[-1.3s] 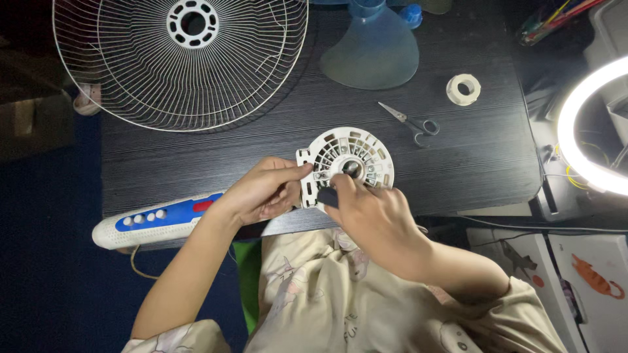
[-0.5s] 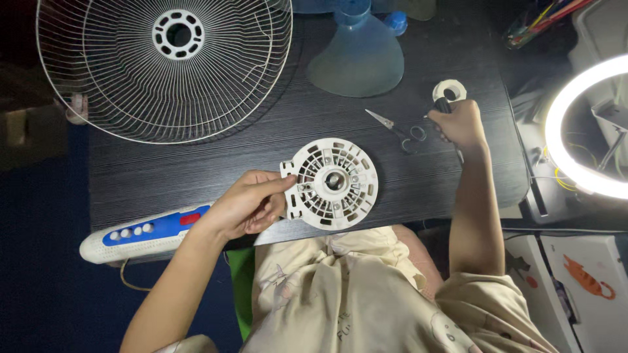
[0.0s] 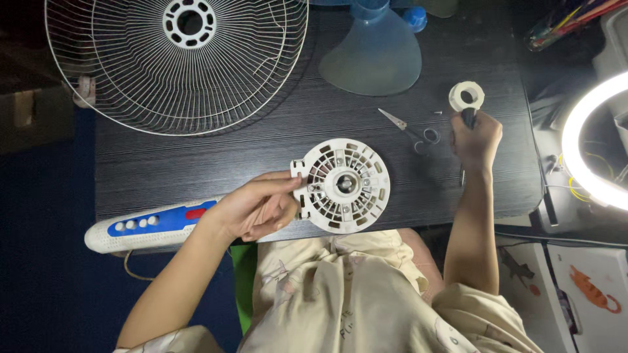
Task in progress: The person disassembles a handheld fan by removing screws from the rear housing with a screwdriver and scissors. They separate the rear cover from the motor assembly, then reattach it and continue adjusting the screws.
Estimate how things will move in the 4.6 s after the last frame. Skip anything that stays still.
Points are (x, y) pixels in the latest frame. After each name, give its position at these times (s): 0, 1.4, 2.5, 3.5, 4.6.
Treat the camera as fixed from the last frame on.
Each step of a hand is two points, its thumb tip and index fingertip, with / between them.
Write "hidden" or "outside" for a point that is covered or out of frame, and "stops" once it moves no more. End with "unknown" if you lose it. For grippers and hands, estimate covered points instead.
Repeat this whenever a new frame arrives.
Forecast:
white fan motor housing with control column: (343, 185) (352, 200) (354, 195) stops
black-handled screwdriver: (468, 126) (406, 189) (406, 178) (343, 162) (347, 157)
left hand: (292, 175)/(306, 190) (306, 194)/(302, 233) (307, 184)/(315, 207) (308, 188)/(307, 217) (312, 188)/(322, 207)
right hand: (456, 113)/(456, 128) (383, 202)/(381, 164) (379, 178)/(377, 154) (353, 178)/(348, 153) (351, 176)/(341, 147)

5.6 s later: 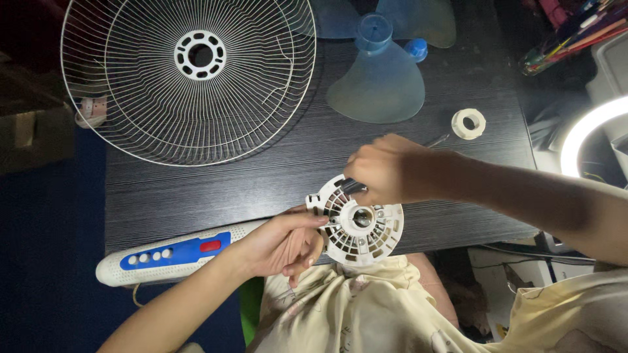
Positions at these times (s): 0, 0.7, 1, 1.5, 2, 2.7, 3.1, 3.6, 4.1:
black-handled screwdriver: (353, 185) (354, 181) (357, 180) (352, 186) (350, 183) (379, 152) (414, 170) (394, 177) (383, 169)
left hand: (321, 214)/(327, 232) (319, 212)/(326, 235) (324, 218)/(304, 262) (319, 216)/(316, 247) (323, 221)/(311, 252) (324, 224)/(325, 240) (326, 227)/(327, 241) (326, 230)/(330, 233) (311, 238)/(327, 231)
right hand: (358, 202)/(354, 178) (357, 203)/(349, 175) (356, 201)/(353, 180) (356, 205)/(351, 180) (355, 203)/(353, 176) (368, 167)/(373, 165) (425, 160)/(405, 158) (408, 170)/(387, 170) (401, 158)/(390, 141)

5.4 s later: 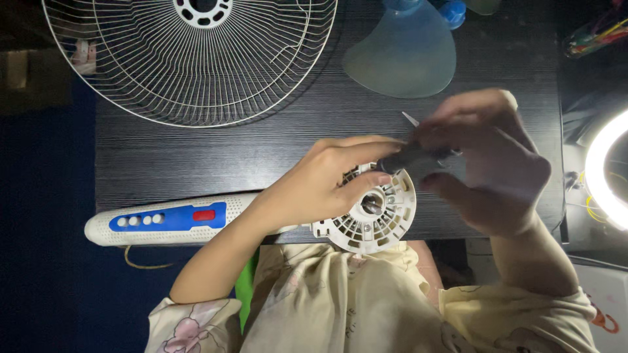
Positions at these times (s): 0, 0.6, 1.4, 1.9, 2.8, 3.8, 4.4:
black-handled screwdriver: (407, 158) (409, 151) (427, 151) hidden hidden hidden hidden
black-handled scissors: (420, 127) (420, 127) (420, 127) (420, 127) (444, 140) (470, 172) (434, 171)
left hand: (392, 179)/(400, 148) (393, 181)/(405, 150) (381, 177)/(389, 144) (353, 178)/(349, 178) (356, 177)/(351, 168) (342, 183)/(351, 166) (345, 192)/(356, 169)
right hand: (422, 163)/(430, 129) (423, 151)/(435, 126) (449, 152)/(455, 140) (396, 145)/(409, 126) (436, 161)/(452, 133) (469, 200)/(454, 165) (465, 228)/(441, 175)

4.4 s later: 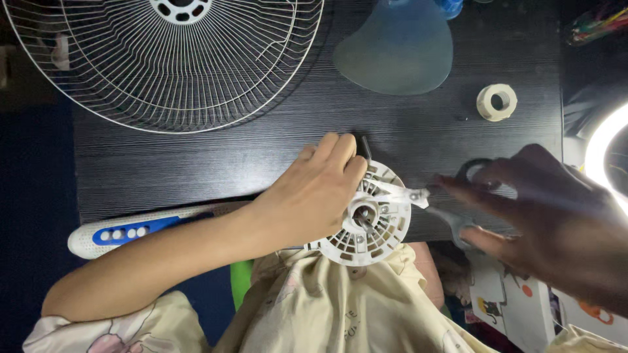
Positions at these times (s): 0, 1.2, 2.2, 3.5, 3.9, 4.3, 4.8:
black-handled scissors: (432, 201) (388, 194) (369, 179) (403, 191) (386, 189) (378, 190) (387, 186)
left hand: (338, 198)/(349, 173) (340, 191)/(338, 191) (333, 192)/(339, 178) (336, 197)/(346, 169) (321, 182)/(319, 171) (341, 209)/(340, 158) (344, 212)/(344, 159)
right hand: (465, 237)/(442, 179) (447, 247)/(411, 186) (444, 220)/(436, 167) (461, 232)/(447, 177) (449, 233)/(433, 182) (449, 234)/(436, 187) (459, 216)/(432, 174)

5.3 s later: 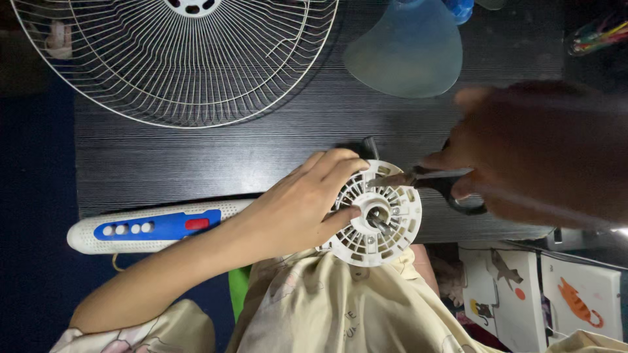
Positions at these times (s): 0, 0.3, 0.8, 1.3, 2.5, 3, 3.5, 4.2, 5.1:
black-handled scissors: (420, 179) (422, 195) (424, 203) (422, 222) (418, 224) (416, 223) (411, 225) (423, 220) (445, 182)
left hand: (357, 215)/(360, 164) (358, 215)/(361, 161) (357, 212)/(365, 158) (360, 214)/(371, 166) (356, 197)/(366, 160) (350, 204)/(362, 163) (350, 200)/(361, 166) (352, 201)/(362, 168) (369, 181)/(355, 174)
right hand: (469, 207)/(450, 169) (499, 249)/(443, 184) (471, 258)/(442, 200) (462, 273)/(442, 220) (439, 269)/(437, 227) (433, 272)/(430, 232) (426, 268)/(428, 231) (467, 245)/(437, 211) (450, 205)/(448, 181)

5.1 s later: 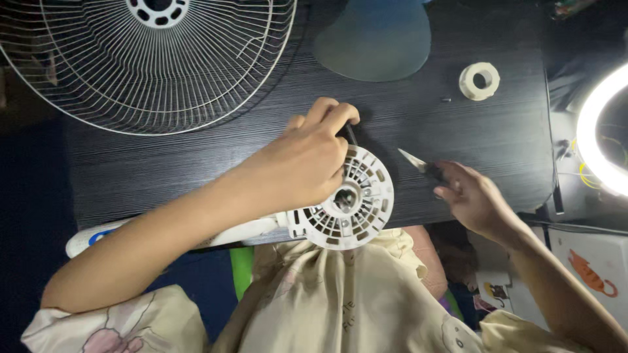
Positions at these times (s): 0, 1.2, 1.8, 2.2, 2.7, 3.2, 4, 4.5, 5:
white fan motor housing with control column: (345, 198) (343, 199) (345, 198) (347, 197) (346, 200) (347, 200) (367, 206) (379, 188) (361, 196)
black-handled scissors: (428, 169) (423, 177) (391, 168) (359, 162) (337, 174) (421, 176) (389, 170) (371, 167) (371, 167)
left hand: (335, 171)/(322, 166) (338, 171)/(322, 167) (332, 198)/(330, 160) (334, 209)/(332, 159) (334, 214)/(335, 161) (287, 195)/(287, 223) (307, 180)/(347, 205) (324, 178)/(342, 193) (337, 222)/(337, 247)
right hand: (435, 191)/(431, 167) (420, 195)/(419, 163) (478, 198)/(427, 146) (478, 192)/(418, 148) (460, 189)/(410, 151) (492, 162)/(478, 141) (426, 169)/(426, 160) (420, 192)/(413, 163) (408, 209)/(400, 156)

